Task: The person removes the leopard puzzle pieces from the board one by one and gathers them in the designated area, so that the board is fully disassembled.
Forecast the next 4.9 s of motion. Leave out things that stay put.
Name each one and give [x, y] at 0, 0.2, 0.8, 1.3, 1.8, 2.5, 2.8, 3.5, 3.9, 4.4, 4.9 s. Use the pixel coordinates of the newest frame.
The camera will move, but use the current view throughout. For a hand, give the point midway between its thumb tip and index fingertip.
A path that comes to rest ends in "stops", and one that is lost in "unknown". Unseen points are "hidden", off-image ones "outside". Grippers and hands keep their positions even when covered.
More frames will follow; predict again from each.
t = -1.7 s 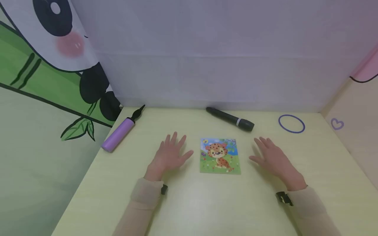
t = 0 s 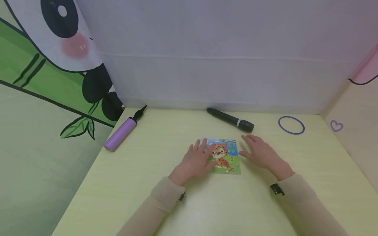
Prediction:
left hand: [211, 152] [212, 154] [214, 159] [217, 169] [217, 173] stops
right hand: [235, 144] [233, 144] [230, 143] [227, 144] [223, 145] [217, 144] [215, 143] [210, 142] [205, 143] [204, 144] [202, 146]

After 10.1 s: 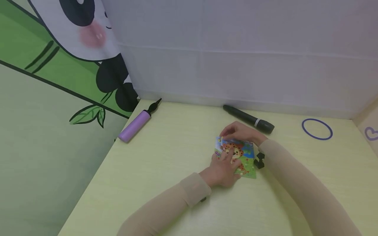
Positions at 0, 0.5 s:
left hand: [235, 169] [231, 176]

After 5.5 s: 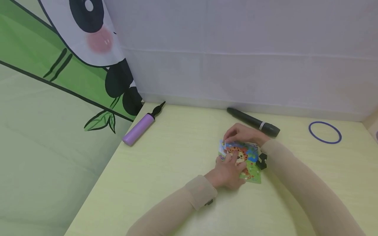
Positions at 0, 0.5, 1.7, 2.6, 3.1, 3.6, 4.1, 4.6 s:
blue puzzle piece with leopard ear: [230, 147] [228, 149] [235, 146] [264, 155] stops
right hand: [220, 141] [217, 143] [225, 139] [255, 148] stops

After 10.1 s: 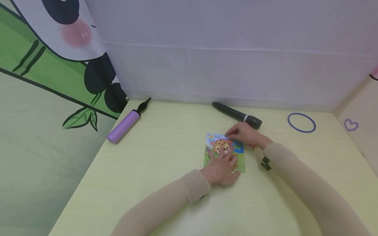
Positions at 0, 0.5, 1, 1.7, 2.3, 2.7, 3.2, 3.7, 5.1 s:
orange leopard head puzzle piece: [224, 143] [224, 143] [224, 143] [220, 152] [222, 147] [224, 146] [223, 145] [233, 142] [268, 150]
left hand: [233, 164] [230, 168] [226, 175] [226, 176] [230, 170] stops
right hand: [221, 136] [218, 140] [213, 145] [210, 146] [212, 141] [214, 140] [215, 139] [225, 136] [257, 145]

